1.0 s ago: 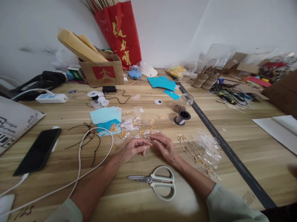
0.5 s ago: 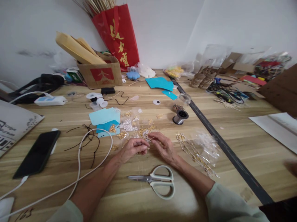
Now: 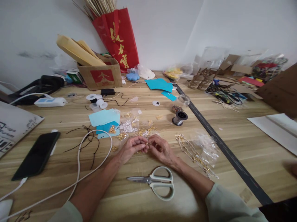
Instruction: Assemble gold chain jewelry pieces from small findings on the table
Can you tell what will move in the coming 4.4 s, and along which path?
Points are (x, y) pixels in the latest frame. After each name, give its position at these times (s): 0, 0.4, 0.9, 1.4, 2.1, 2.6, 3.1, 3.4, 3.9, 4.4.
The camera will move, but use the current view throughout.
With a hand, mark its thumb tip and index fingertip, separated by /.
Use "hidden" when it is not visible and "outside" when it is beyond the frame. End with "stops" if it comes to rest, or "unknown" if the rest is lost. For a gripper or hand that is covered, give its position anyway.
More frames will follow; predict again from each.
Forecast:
left hand: (146, 146)/(147, 143) (146, 145)/(147, 142) (147, 146)/(149, 143) (147, 144)/(145, 146) (146, 145)/(146, 144) (147, 146)/(146, 145) (148, 145)/(146, 145) (149, 146)/(147, 147) stops

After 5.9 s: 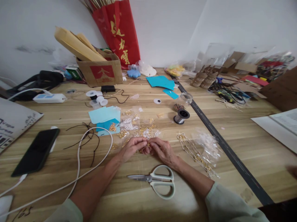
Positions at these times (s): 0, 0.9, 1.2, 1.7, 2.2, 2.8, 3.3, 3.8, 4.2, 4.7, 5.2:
left hand: (148, 143)/(149, 148) (148, 143)/(148, 144) (149, 144)/(148, 144) (150, 145)/(148, 142) (150, 143)/(149, 147) (150, 145)/(149, 149) (148, 143)/(149, 145) (147, 140)/(148, 144) (147, 141)/(149, 141) (149, 146)/(148, 145) (150, 152)/(149, 147)
right hand: (151, 144)/(146, 144) (152, 143)/(149, 144) (152, 143)/(149, 144) (152, 142)/(149, 143) (152, 143)/(148, 145) (151, 143)/(150, 140) (152, 142)/(151, 141) (151, 144)/(150, 143) (152, 144)/(151, 143) (153, 142)/(152, 141) (154, 139)/(154, 139)

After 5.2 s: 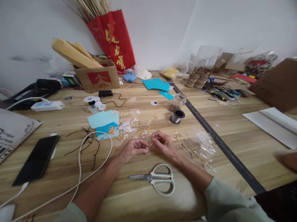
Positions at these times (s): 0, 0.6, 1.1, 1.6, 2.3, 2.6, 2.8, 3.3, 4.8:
white-handled scissors: (153, 178) (153, 178) (153, 178) (156, 180) (166, 161) (167, 161) (165, 158) (161, 154) (164, 153)
left hand: (149, 152)/(148, 147) (148, 150)/(147, 147) (147, 146)/(147, 145) (145, 143)/(146, 142) (145, 144)/(146, 140) (145, 143)/(145, 140) (146, 144)/(145, 141) (146, 146)/(146, 143) (148, 148)/(148, 145)
right hand: (152, 139)/(152, 139) (155, 143)/(155, 145) (161, 169)/(160, 165) (166, 186)/(155, 176) (167, 173)/(162, 160) (164, 176)/(160, 153) (164, 169)/(159, 152) (165, 162)/(158, 147) (169, 157)/(165, 153)

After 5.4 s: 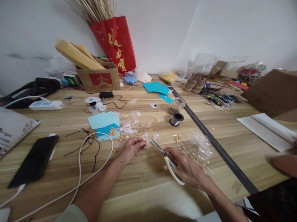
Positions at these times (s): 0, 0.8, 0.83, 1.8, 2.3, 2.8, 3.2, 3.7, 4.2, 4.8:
white-handled scissors: (168, 157) (160, 159) (160, 159) (157, 156) (160, 155) (166, 172) (162, 172) stops
thin gold chain piece: (146, 144) (145, 144) (145, 144) (144, 144) (145, 144) (142, 142) (143, 144) (145, 144) (152, 148) (148, 153)
left hand: (146, 143)/(146, 142) (146, 143)/(144, 141) (146, 143)/(144, 141) (146, 144)/(143, 142) (146, 143)/(143, 142) (142, 140)/(141, 139) (143, 142)/(142, 141) (146, 145)/(144, 145) (149, 148)/(150, 146) (141, 150)/(146, 149)
right hand: (166, 165)/(163, 155) (158, 167)/(157, 159) (158, 167)/(157, 158) (156, 162)/(154, 156) (161, 162)/(157, 155) (171, 177)/(162, 167) (166, 175)/(164, 173) (144, 147)/(144, 147) (157, 147)/(157, 149) (159, 154)/(157, 157)

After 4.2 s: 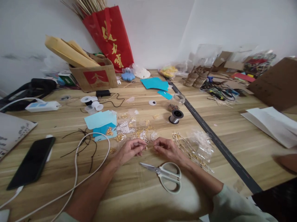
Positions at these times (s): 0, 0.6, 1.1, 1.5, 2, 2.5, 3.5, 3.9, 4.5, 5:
white-handled scissors: (161, 172) (161, 172) (161, 172) (161, 172) (161, 172) (161, 172) (161, 172) (161, 172) (164, 177) (177, 180)
thin gold chain piece: (149, 147) (145, 153) (138, 154) (139, 154) (139, 154) (139, 154) (144, 144) (138, 158) stops
left hand: (146, 148)/(147, 146) (138, 151)/(143, 149) (132, 151)/(135, 151) (127, 158)/(127, 162) (126, 156)/(126, 161) (126, 156)/(126, 162) (130, 146)/(131, 145) (130, 168)/(130, 170) stops
right hand: (154, 147)/(154, 149) (156, 154)/(155, 157) (156, 160)/(154, 163) (158, 154)/(156, 156) (160, 151)/(156, 151) (163, 149)/(162, 153) (160, 142)/(158, 144) (149, 170)/(149, 171) (165, 184)/(164, 180) (159, 166)/(159, 169)

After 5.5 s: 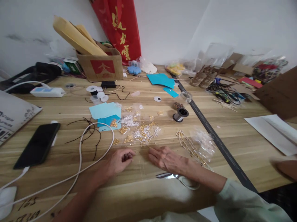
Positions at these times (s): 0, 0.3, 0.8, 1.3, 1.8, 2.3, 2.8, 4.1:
left hand: (132, 159)/(135, 158) (131, 160)/(135, 160) (130, 161)/(134, 162) (126, 164)/(128, 166) (128, 158)/(130, 162) (127, 157)/(130, 160) (132, 157)/(135, 159) (132, 155)/(134, 158)
right hand: (153, 159)/(152, 161) (149, 172)/(150, 174) (143, 163)/(144, 164) (149, 150)/(147, 150) (155, 146)/(155, 147) (143, 148)/(143, 148) (149, 143)/(150, 143) (144, 152)/(143, 153)

